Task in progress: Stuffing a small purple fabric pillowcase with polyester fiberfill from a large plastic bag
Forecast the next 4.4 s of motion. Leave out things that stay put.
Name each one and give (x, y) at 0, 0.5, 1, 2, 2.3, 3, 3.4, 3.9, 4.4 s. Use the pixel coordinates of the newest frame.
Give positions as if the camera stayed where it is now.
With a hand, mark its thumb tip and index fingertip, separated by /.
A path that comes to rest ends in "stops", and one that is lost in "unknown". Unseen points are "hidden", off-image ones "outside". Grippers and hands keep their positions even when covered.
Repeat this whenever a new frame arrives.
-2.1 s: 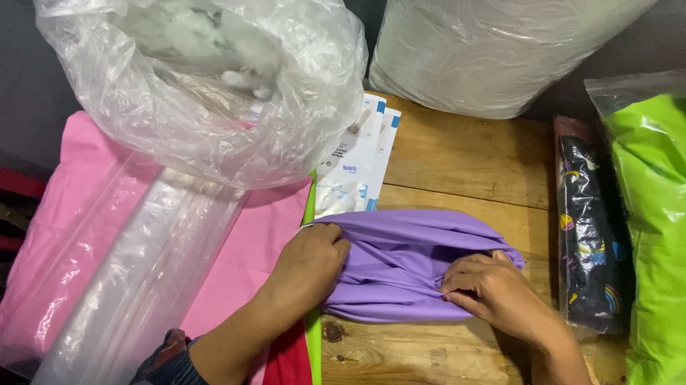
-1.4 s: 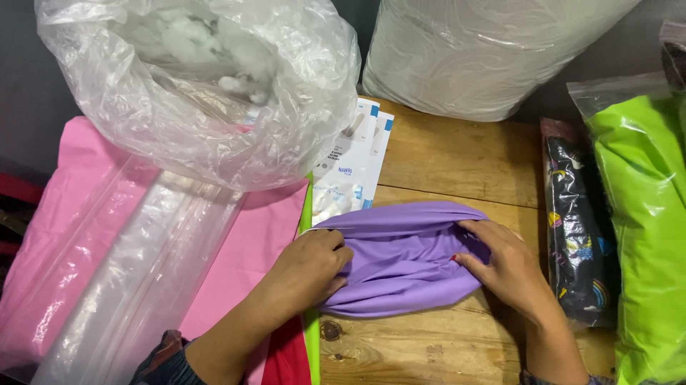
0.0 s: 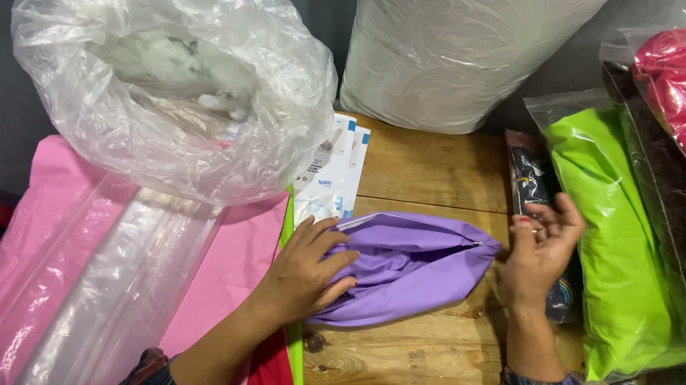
large plastic bag of fiberfill: (180, 96) (180, 96) (180, 96) (191, 77) (223, 85) (129, 2) (205, 124) (201, 100) (201, 108)
left hand: (356, 280)/(355, 256) (343, 284)/(336, 255) (338, 261)/(337, 250) (190, 95)/(146, 80) (182, 111)/(177, 116) outside (238, 208)/(224, 204) (230, 102)/(207, 89) (261, 158)/(262, 154)
right hand: (524, 222)/(560, 197) (421, 256)/(421, 232) (410, 250)/(405, 234) (236, 122)/(234, 73) (290, 104)/(286, 62) outside (313, 149)/(319, 132) (293, 167)/(281, 158) (303, 162)/(286, 143)

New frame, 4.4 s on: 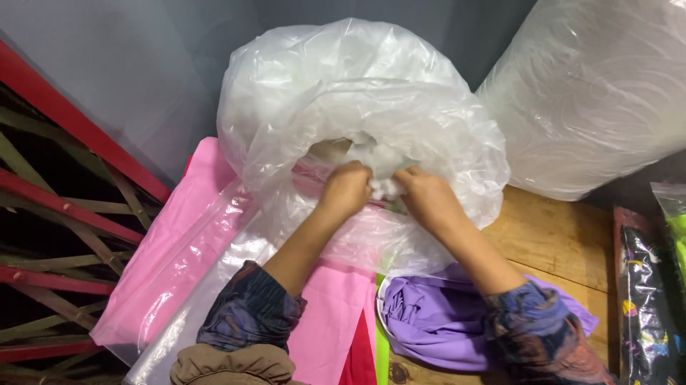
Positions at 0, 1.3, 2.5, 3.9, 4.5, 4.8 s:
white fiberfill clump: (383, 184) (501, 256) (467, 301) (475, 299) (490, 298) (543, 308)
left hand: (367, 186)/(368, 182) (384, 201)/(407, 171) (459, 313)/(466, 285) (455, 295)/(465, 292) (450, 293)/(451, 288) (447, 284)/(454, 285)
right hand: (406, 198)/(396, 178) (507, 264)/(498, 264) (514, 310)/(510, 291) (515, 308)/(505, 287) (560, 319)/(581, 314) (625, 334)/(655, 328)

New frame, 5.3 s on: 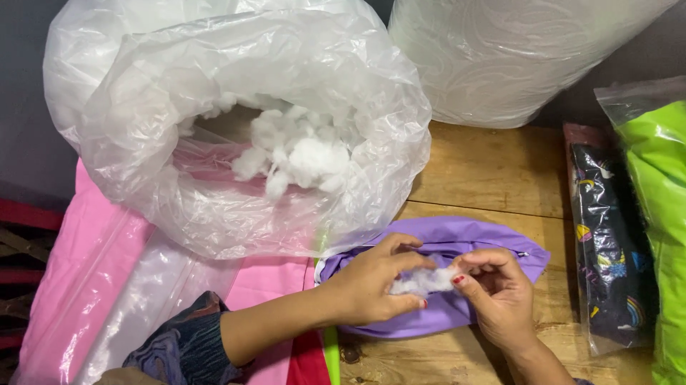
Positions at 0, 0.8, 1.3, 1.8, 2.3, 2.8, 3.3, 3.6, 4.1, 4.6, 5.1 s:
white fiberfill clump: (427, 280) (417, 260) (425, 266) (394, 274) (446, 243) (426, 251) (416, 271) (498, 281) (412, 265) stops
left hand: (422, 306)/(437, 268) (398, 271)/(385, 273) (408, 284)/(430, 234) (379, 279)/(386, 257) (422, 277)/(427, 268) (400, 264)/(401, 255) (411, 269)/(399, 271) (388, 253)/(382, 258) (400, 293)/(412, 282) (384, 252)/(389, 234) (377, 229)/(380, 199)
right hand: (456, 279)/(467, 261) (454, 277)/(438, 270) (476, 264)/(466, 260) (410, 276)/(406, 266) (472, 293)/(464, 255) (438, 267)/(438, 243) (426, 275)/(421, 271) (509, 261)/(527, 250) (480, 247)/(476, 226) (452, 284)/(443, 268) (399, 274)/(388, 263)

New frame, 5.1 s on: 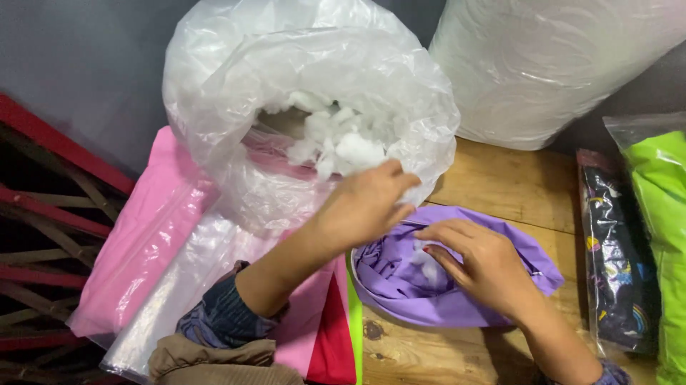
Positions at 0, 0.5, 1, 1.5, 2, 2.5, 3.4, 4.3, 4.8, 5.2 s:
white fiberfill clump: (358, 153) (343, 156) (454, 187) (473, 200) (477, 198) (465, 212) (606, 254) (470, 223) (456, 224) (476, 242)
left hand: (410, 208)/(414, 185) (319, 174)/(324, 154) (416, 228)/(431, 151) (437, 201)/(462, 185) (436, 190)/(442, 191) (468, 218)/(461, 214) (412, 206)/(423, 189) (439, 232)/(453, 210) (433, 223)/(460, 201) (464, 247)/(478, 222)
right hand: (426, 250)/(416, 239) (355, 159)/(347, 145) (437, 182)/(437, 160) (497, 186)/(462, 189) (533, 193)/(517, 180) (456, 223)/(447, 214) (628, 251)/(623, 240) (536, 239)/(529, 236) (508, 271)/(494, 222) (490, 247)/(496, 250)

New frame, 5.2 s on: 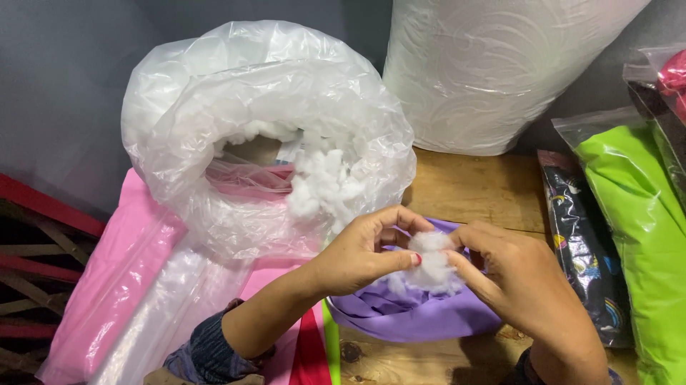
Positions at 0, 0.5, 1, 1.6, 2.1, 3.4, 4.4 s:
white fiberfill clump: (432, 255) (425, 268) (390, 250) (437, 288) (416, 277) (411, 288) (411, 288)
white fiberfill clump: hidden hidden hidden (324, 192) (324, 192) (376, 205) (378, 221)
left hand: (420, 261)/(432, 235) (420, 261)/(419, 257) (380, 235)/(389, 231) (446, 289)/(448, 266) (388, 284)/(395, 264) (334, 211)/(345, 192) (396, 218)/(403, 179)
right hand: (448, 258)/(455, 260) (441, 262)/(449, 269) (510, 269)/(516, 267) (535, 208)/(448, 209) (428, 304)/(409, 260) (412, 206)/(409, 191) (391, 224)/(403, 195)

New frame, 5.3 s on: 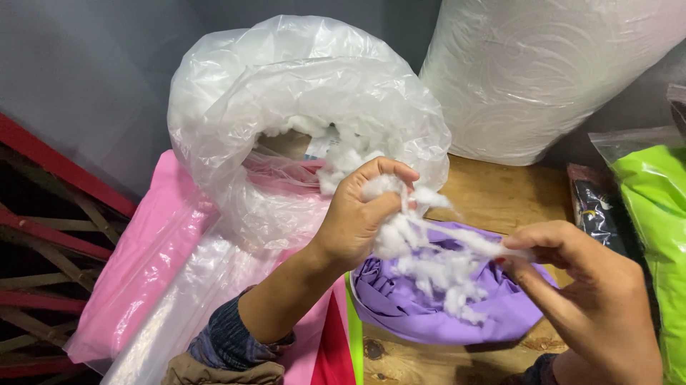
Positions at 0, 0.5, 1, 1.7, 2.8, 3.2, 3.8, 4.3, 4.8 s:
white fiberfill clump: (407, 219) (434, 241) (452, 254) (436, 246) (435, 243) (465, 231) (465, 253) (547, 257) (432, 243)
left hand: (403, 205)/(414, 182) (439, 250)/(449, 240) (464, 287)/(462, 286) (441, 262)/(469, 231) (438, 257)/(460, 216) (437, 250)/(453, 225) (465, 275)/(462, 272) (441, 247)/(436, 248) (453, 252)/(455, 254)
right hand: (505, 265)/(508, 248) (517, 271)/(523, 247) (494, 273)/(494, 260) (468, 304)/(471, 262) (460, 264)/(464, 235) (515, 258)/(515, 234) (488, 271)/(487, 228) (594, 268)/(590, 256) (469, 272)/(475, 230)

